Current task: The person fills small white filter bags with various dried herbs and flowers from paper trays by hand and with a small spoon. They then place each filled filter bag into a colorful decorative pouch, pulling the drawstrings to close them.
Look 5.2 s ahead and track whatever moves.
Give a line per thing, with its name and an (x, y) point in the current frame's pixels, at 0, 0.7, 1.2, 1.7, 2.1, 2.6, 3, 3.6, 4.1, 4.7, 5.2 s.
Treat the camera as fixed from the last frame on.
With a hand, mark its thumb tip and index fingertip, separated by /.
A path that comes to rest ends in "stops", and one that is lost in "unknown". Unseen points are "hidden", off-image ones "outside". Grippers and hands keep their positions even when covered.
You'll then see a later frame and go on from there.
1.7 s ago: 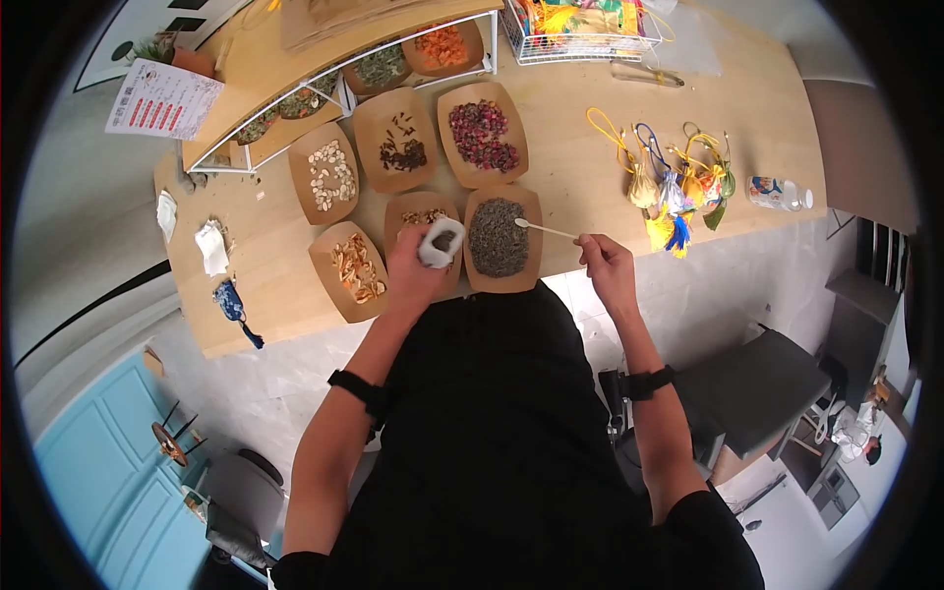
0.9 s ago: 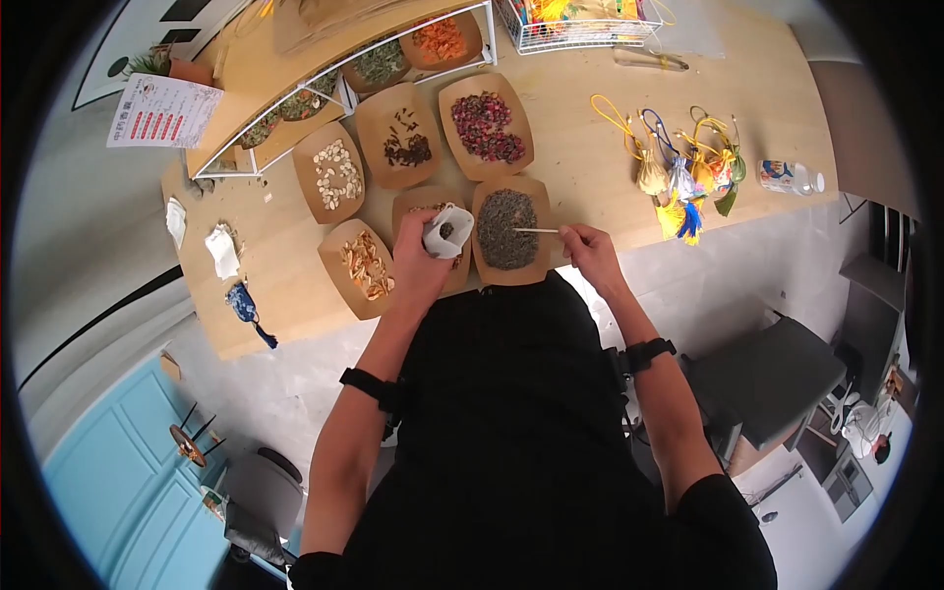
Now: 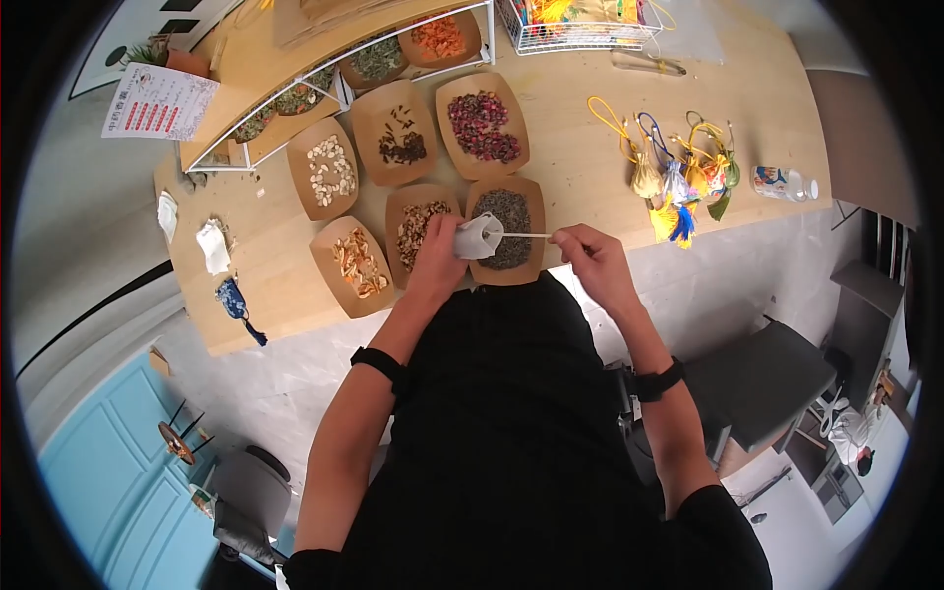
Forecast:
white filter bag: (476, 237) (453, 241) (459, 241) (471, 239) (463, 239) (457, 240) (462, 239) (458, 238) (457, 240) (471, 238) (447, 231)
small long-handled spoon: (521, 235) (525, 209) (530, 228) (528, 232) (547, 222) (532, 234) (538, 228) (551, 236) (535, 239) (518, 235) (529, 232)
left hand: (466, 250)/(461, 221) (450, 255)/(439, 229) (452, 258)/(444, 229) (461, 253)/(454, 225) (458, 251)/(449, 225) (450, 256)/(441, 228) (454, 255)/(445, 227) (454, 254)/(444, 226) (452, 257)/(443, 230) (465, 251)/(456, 224) (449, 246)/(435, 224)
right hand: (562, 235)/(557, 243) (560, 208)/(557, 213) (562, 225)/(557, 240) (573, 229)/(565, 243) (585, 232)/(579, 237) (565, 234)/(557, 248) (579, 230)/(569, 244) (584, 238)/(580, 247) (568, 237)/(560, 252) (560, 241)/(558, 242) (563, 231)/(557, 242)

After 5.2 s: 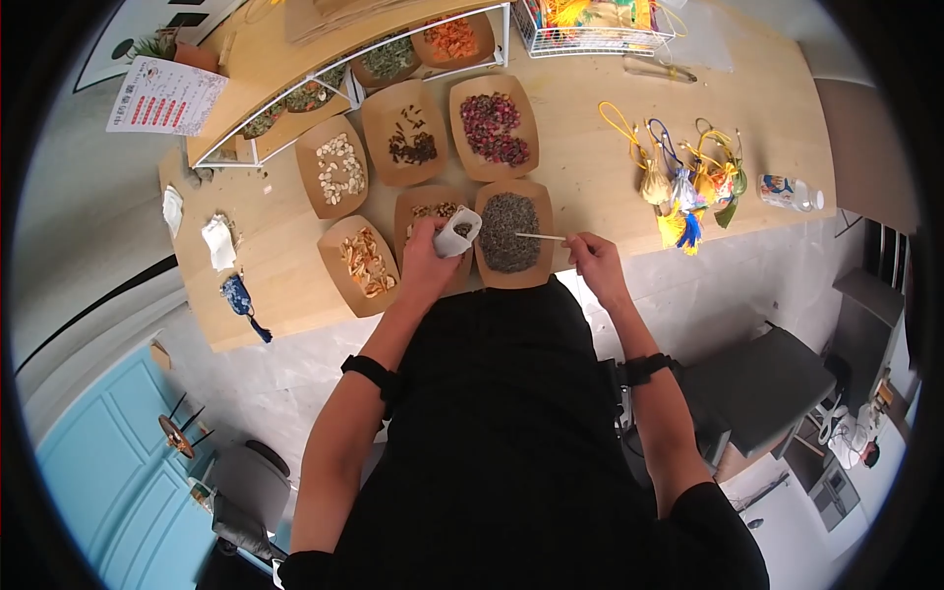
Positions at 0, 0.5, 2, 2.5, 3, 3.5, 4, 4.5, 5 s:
white filter bag: (457, 233) (461, 239) (409, 241) (449, 240) (483, 239) (425, 225) (447, 236) (479, 236) (456, 236)
small long-handled spoon: (538, 236) (553, 237) (541, 244) (544, 243) (528, 240) (548, 226) (538, 230) (541, 231) (542, 211)
left hand: (459, 249)/(445, 226) (457, 255)/(446, 229) (441, 251)/(424, 229) (452, 253)/(440, 227) (482, 251)/(471, 226) (459, 237)/(442, 216) (450, 243)/(439, 214) (474, 246)/(470, 217) (463, 249)/(459, 222)
right hand: (573, 236)/(566, 246) (586, 236)/(577, 251) (571, 246)/(564, 257) (580, 246)/(572, 259) (572, 245)/(565, 252) (586, 229)/(579, 238) (571, 229)/(563, 243) (587, 233)/(578, 245) (580, 219)/(575, 223)

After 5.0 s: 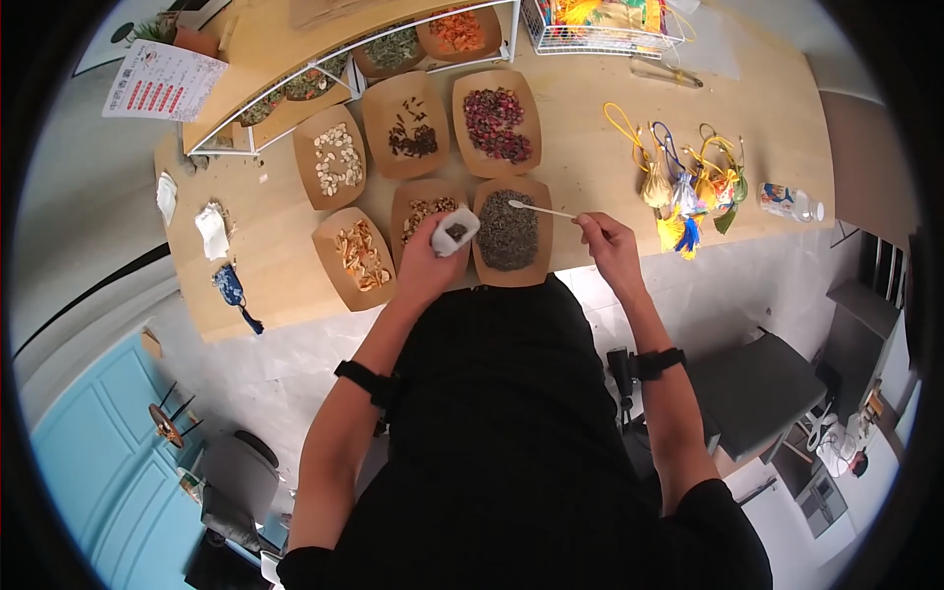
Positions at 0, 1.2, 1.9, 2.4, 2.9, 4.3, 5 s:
white filter bag: (454, 232) (453, 237) (475, 236) (469, 236) (440, 240) (419, 223) (175, 301)
small long-handled spoon: (543, 209) (539, 231) (542, 227) (544, 230) (536, 234) (573, 238) (510, 263)
left hand: (461, 246)/(458, 218) (458, 250)/(451, 227) (475, 245)/(470, 222) (475, 248)/(472, 228) (450, 253)/(445, 235) (459, 256)/(459, 219) (221, 333)/(200, 264)
right hand: (581, 220)/(575, 224) (572, 229)/(566, 243) (591, 225)/(581, 240) (588, 243)/(584, 243) (568, 235)/(563, 245) (631, 266)/(619, 266) (548, 287)/(536, 290)

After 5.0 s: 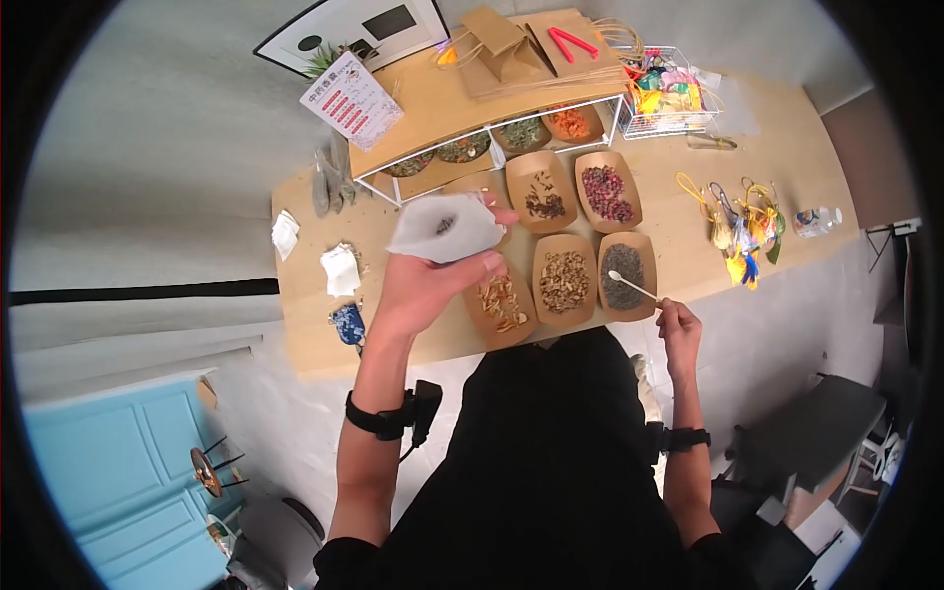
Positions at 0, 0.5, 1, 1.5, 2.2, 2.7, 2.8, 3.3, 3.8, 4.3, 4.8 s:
white filter bag: (444, 229) (500, 301) (553, 287) (574, 294) (596, 286) (608, 291) (607, 290) (583, 284) (578, 290) (600, 286) (603, 289)
small long-handled spoon: (636, 288) (642, 316) (650, 304) (643, 293) (663, 292) (648, 290) (649, 292) (661, 294) (649, 300) (657, 295) (662, 293)
left hand: (489, 260)/(487, 202) (519, 294)/(513, 267) (558, 299)/(559, 277) (570, 302)/(571, 282) (591, 294)/(594, 271) (606, 295)/(607, 274) (606, 296)/(607, 275) (591, 289)/(585, 270) (580, 298)/(578, 274) (597, 293)/(599, 272) (601, 295)/(602, 275)
right hand: (666, 301)/(655, 308) (669, 334)/(656, 341) (674, 319)/(663, 326) (666, 304)/(657, 312) (690, 305)/(678, 314) (675, 308)/(671, 312) (674, 313)/(673, 312) (679, 312)/(677, 315) (672, 312)/(660, 320) (693, 311)/(680, 319) (685, 317)/(683, 317)

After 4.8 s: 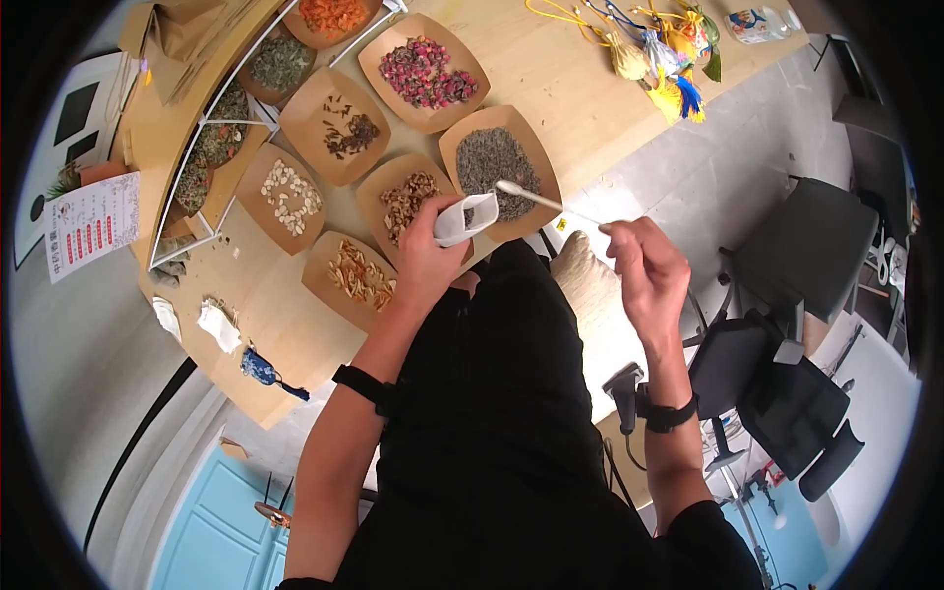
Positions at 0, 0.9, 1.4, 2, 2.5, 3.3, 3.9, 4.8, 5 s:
white filter bag: (465, 218) (444, 233) (467, 218) (427, 240) (438, 240) (455, 219) (477, 207) (187, 360) (195, 379)
small long-handled spoon: (550, 204) (549, 203) (549, 208) (558, 215) (546, 199) (557, 197) (524, 211) (539, 181) (539, 181)
left hand: (467, 228)/(455, 200) (446, 242)/(435, 212) (467, 228)/(457, 197) (460, 230)/(449, 210) (452, 236)/(442, 216) (457, 230)/(449, 198) (480, 216)/(471, 184) (158, 361)/(206, 300) (185, 387)/(209, 330)
right hand: (604, 233)/(601, 229) (590, 209)/(578, 225) (615, 213)/(600, 232) (615, 247)/(614, 240) (584, 209)/(575, 217) (605, 205)/(589, 220) (578, 228)/(576, 226) (547, 271)/(552, 225) outside

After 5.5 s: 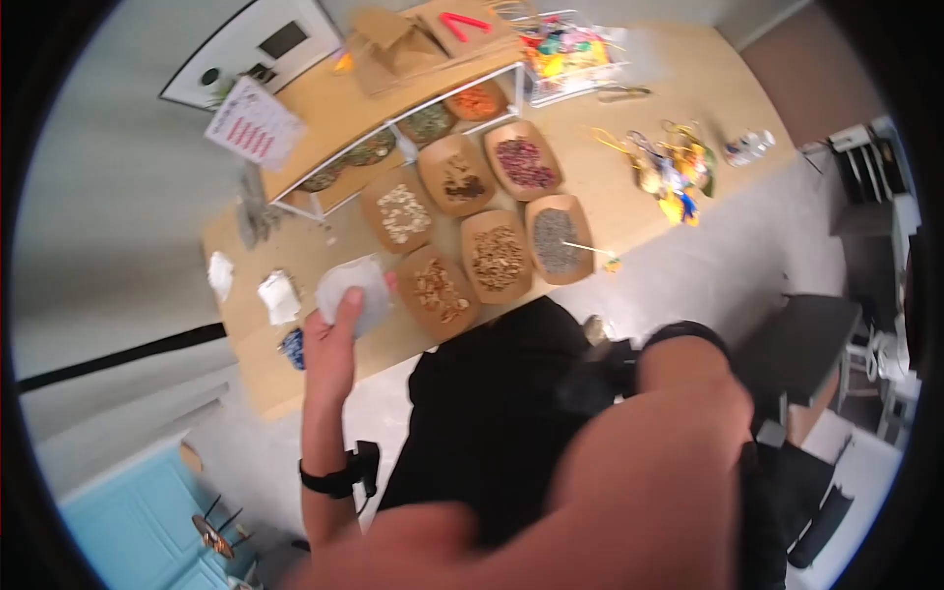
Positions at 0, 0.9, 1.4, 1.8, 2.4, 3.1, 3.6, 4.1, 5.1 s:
white filter bag: (354, 294) (448, 303) (420, 371) (404, 371) (402, 380) (421, 321) (416, 324) (402, 407) (449, 420)
blue patterned pouch with tassel: (293, 348) (293, 348) (293, 348) (293, 348) (293, 348) (297, 349) (312, 359) (373, 419) (439, 429)
left hand: (352, 287)/(372, 273) (408, 279)/(465, 280) (426, 365)/(443, 350) (424, 365)/(427, 365) (415, 384)/(419, 375) (305, 351)/(290, 361) (312, 368)/(308, 361) (376, 438)/(375, 402) (442, 449)/(463, 408)
right hand: (362, 387)/(337, 305) (498, 267)/(498, 262) (442, 334)/(465, 346) (452, 305)/(470, 329) (394, 350)/(407, 343) (424, 338)/(450, 339) (415, 331)/(427, 330) (410, 420)/(410, 409) (463, 431)/(458, 417)

